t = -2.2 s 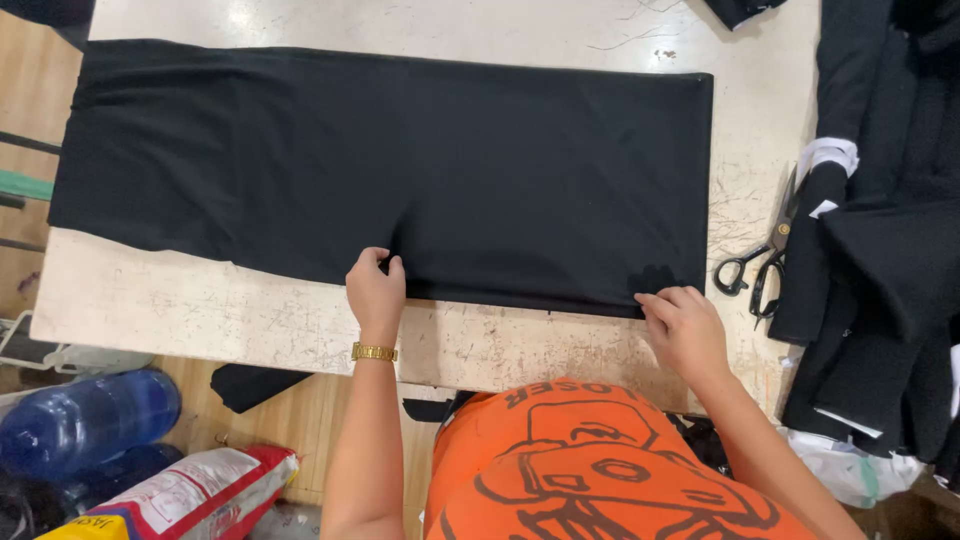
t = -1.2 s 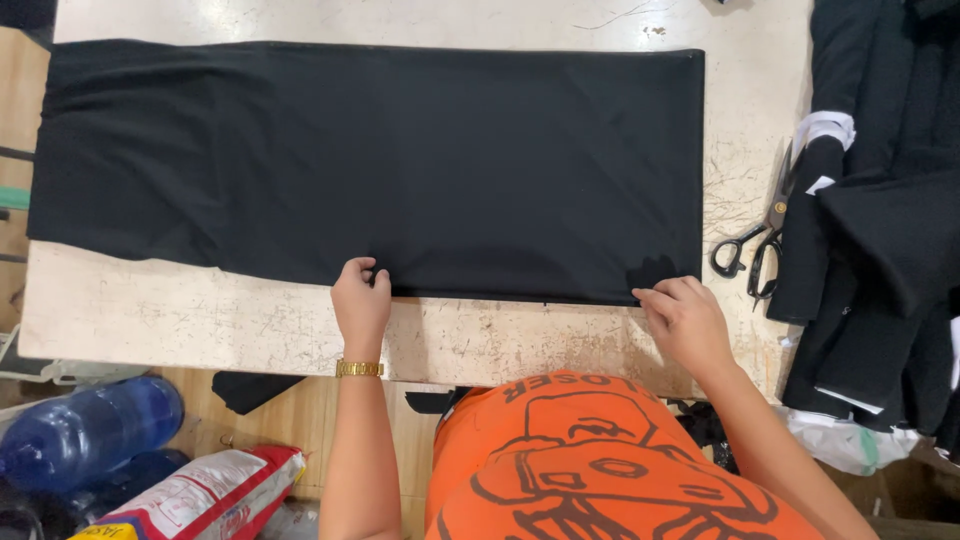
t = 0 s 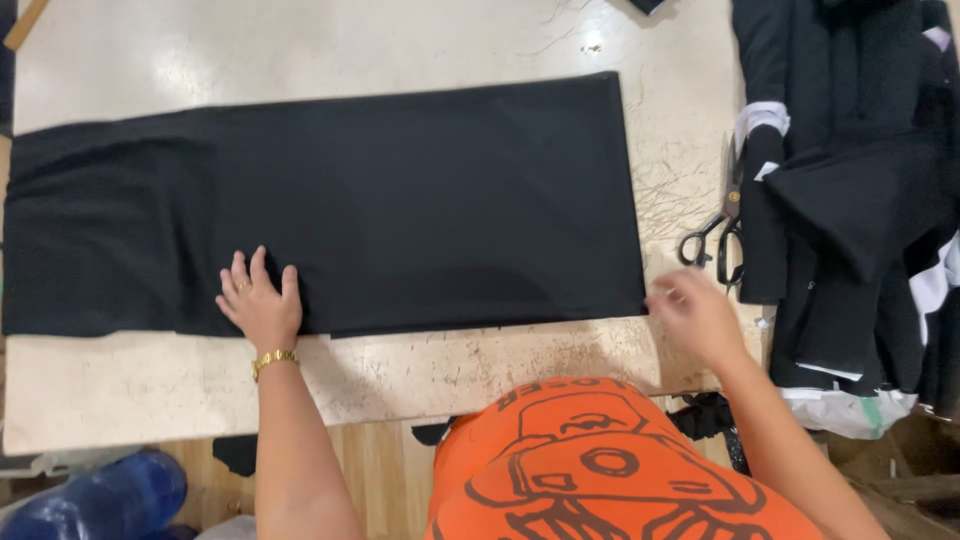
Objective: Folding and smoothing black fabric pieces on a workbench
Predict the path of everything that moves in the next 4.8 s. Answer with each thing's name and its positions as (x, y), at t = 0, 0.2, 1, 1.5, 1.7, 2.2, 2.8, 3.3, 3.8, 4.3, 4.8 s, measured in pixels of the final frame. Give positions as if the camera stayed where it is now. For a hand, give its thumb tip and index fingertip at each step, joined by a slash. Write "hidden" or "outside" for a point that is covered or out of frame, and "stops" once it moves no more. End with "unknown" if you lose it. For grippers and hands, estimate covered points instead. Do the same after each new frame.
large folded black fabric: (330, 214) (332, 214) (319, 231) (317, 235) (313, 236) (318, 235) (331, 227) (333, 224) (341, 222) (336, 221) (330, 219)
left hand: (291, 270)/(261, 250) (290, 270)/(260, 251) (272, 291)/(243, 272) (301, 317)/(284, 311) (302, 311)/(291, 299) (285, 314)/(291, 299) (291, 312)/(289, 299) (294, 310)/(289, 299) (352, 328)/(353, 336) (359, 334)/(360, 338) (331, 325)/(327, 324)
right hand: (655, 300)/(657, 286) (629, 327)/(632, 310) (618, 326)/(626, 318) (608, 143)/(618, 107) (581, 94)/(580, 71) (586, 91)/(592, 89) (608, 87)/(613, 82) (601, 92)/(605, 79) (597, 96)/(610, 81) (609, 91)/(615, 83) (605, 117)/(605, 89)

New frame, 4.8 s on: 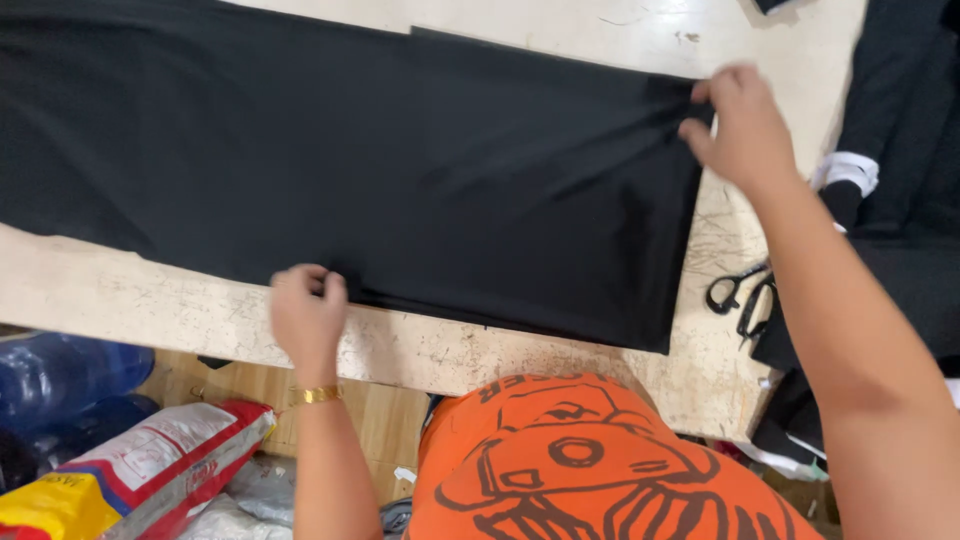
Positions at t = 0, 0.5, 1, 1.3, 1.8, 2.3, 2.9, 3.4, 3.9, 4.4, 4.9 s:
large folded black fabric: (353, 165) (378, 175) (367, 181) (355, 182) (353, 190) (362, 187) (362, 186) (362, 189) (360, 192) (363, 189) (348, 200)
left hand: (330, 278)/(326, 276) (324, 232)/(295, 212) (325, 235)/(294, 215) (330, 236)/(293, 218) (395, 281)/(376, 274) (384, 278)/(378, 286) (373, 294)/(373, 295) (386, 295)/(371, 292) (386, 296)/(371, 293) (384, 294)/(370, 291) (375, 313)/(368, 297)
right hand: (687, 128)/(698, 96) (656, 340)/(679, 349) (669, 340)/(682, 345) (673, 336)/(686, 343) (687, 234)/(704, 229) (681, 277)/(699, 274) (681, 329)/(694, 322) (659, 308)/(671, 284) (592, 273)/(625, 209) (611, 245)/(649, 186) (667, 323)/(667, 310)

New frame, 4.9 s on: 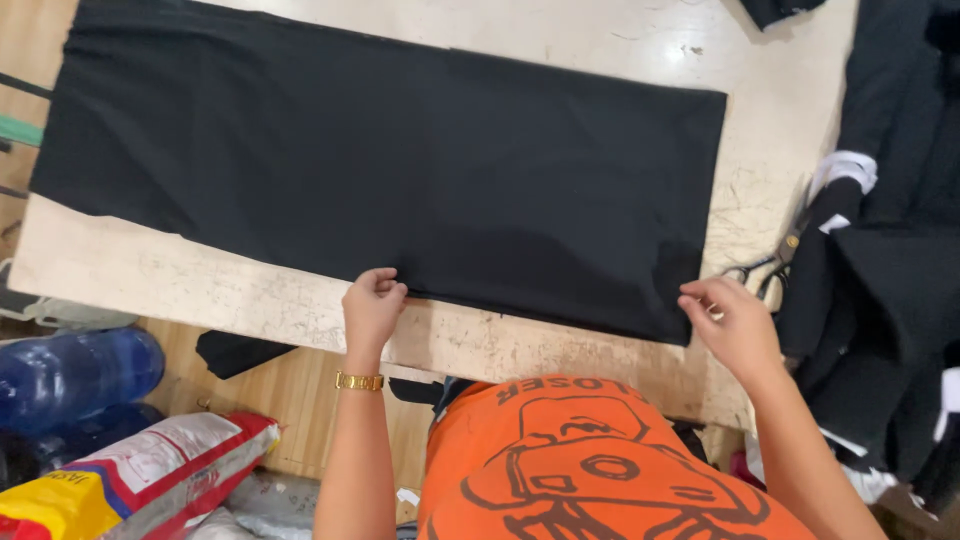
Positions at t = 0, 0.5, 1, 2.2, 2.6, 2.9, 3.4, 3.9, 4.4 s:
narrow black fabric strip: hidden hidden hidden outside (920, 80) stops
loose black fabric offcut: (900, 282) (900, 282) (900, 282) (900, 282) (900, 282) (900, 282) (900, 282) (900, 282) (854, 204)
left hand: (400, 288)/(393, 274) (411, 293)/(404, 273) (408, 296)/(399, 272) (400, 302)/(406, 284) (395, 304)/(403, 282) (401, 303)/(406, 277) (393, 288)/(389, 267) (390, 272)/(383, 251) (434, 276)/(422, 254)
right hand: (682, 302)/(681, 290) (673, 347)/(672, 328) (683, 343)/(678, 333) outside (824, 257)/(876, 224) (609, 302)/(616, 268) (605, 283)/(621, 236) (774, 217)/(824, 190) (802, 251)/(863, 209)

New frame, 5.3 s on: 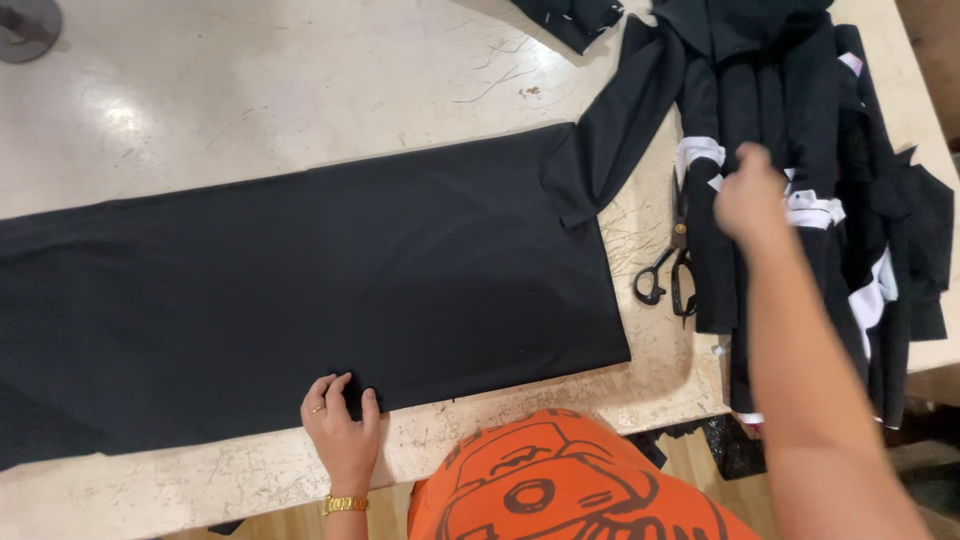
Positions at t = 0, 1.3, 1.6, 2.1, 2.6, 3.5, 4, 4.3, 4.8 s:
left hand: (366, 390)/(349, 377) (367, 390)/(348, 377) (367, 390)/(348, 377) (365, 391)/(348, 377) (315, 428)/(312, 416) (321, 438)/(315, 419) (342, 431)/(338, 417) (341, 421)/(338, 414) (322, 419)/(310, 412)
right hand: (738, 175)/(742, 146) (726, 170)/(799, 140) (789, 156)/(855, 150) (851, 169)/(924, 160) (584, 287)/(586, 240) (490, 378)/(473, 343) (381, 454)/(387, 416) (372, 438)/(371, 406) (345, 418)/(352, 410)

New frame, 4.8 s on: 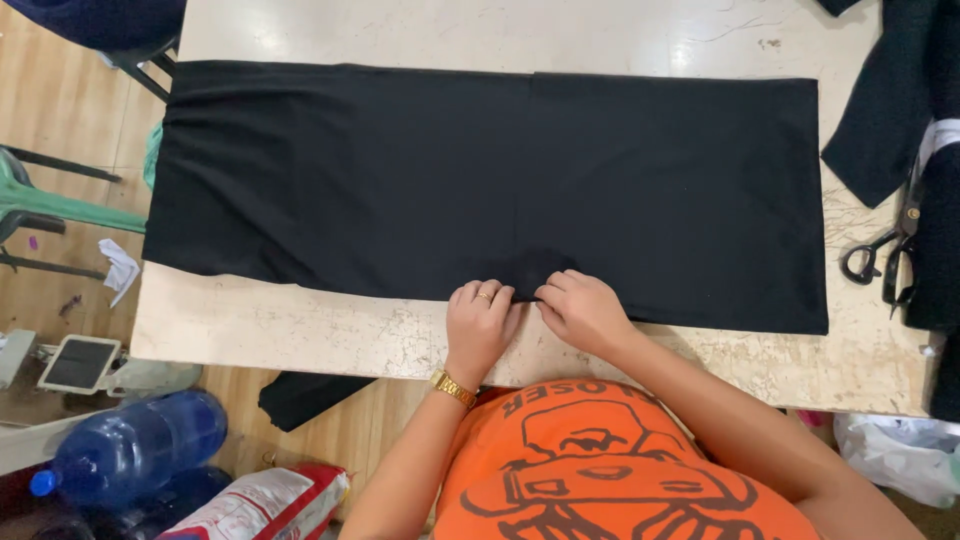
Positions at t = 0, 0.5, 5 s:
large folded black fabric: (487, 187) (486, 193) (640, 147)
left hand: (519, 297)/(511, 288) (575, 240)/(569, 240) outside
right hand: (538, 303)/(545, 298) (591, 247)/(590, 241) outside

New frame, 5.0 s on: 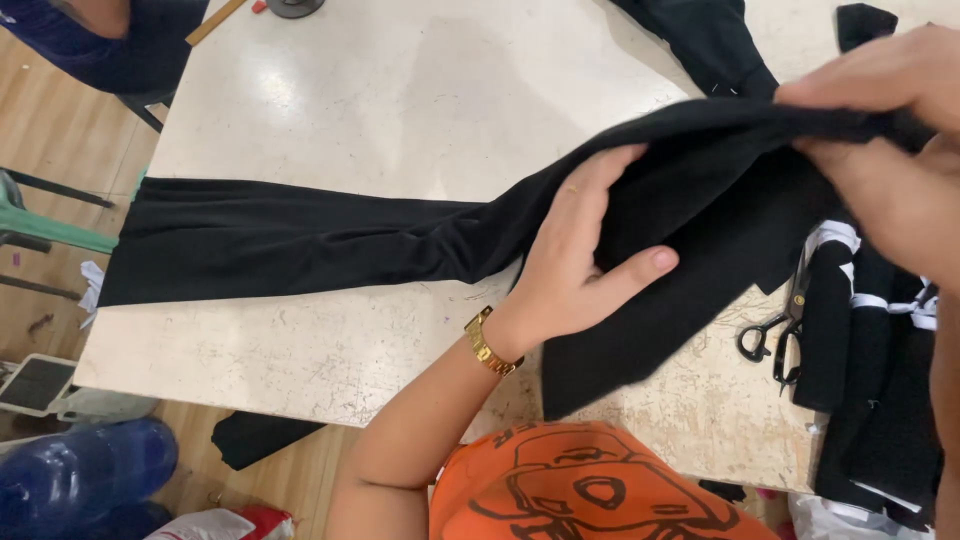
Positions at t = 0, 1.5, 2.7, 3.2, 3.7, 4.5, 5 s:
large folded black fabric: (518, 233) (532, 232) (500, 250) (552, 145) (469, 155) (447, 236) (438, 238)
left hand: (667, 250)/(640, 152) (481, 265)/(475, 255) (317, 202)/(298, 195) (388, 43)/(407, 44) (451, 233)/(455, 227) (477, 356)/(471, 331) (268, 292)/(249, 322)

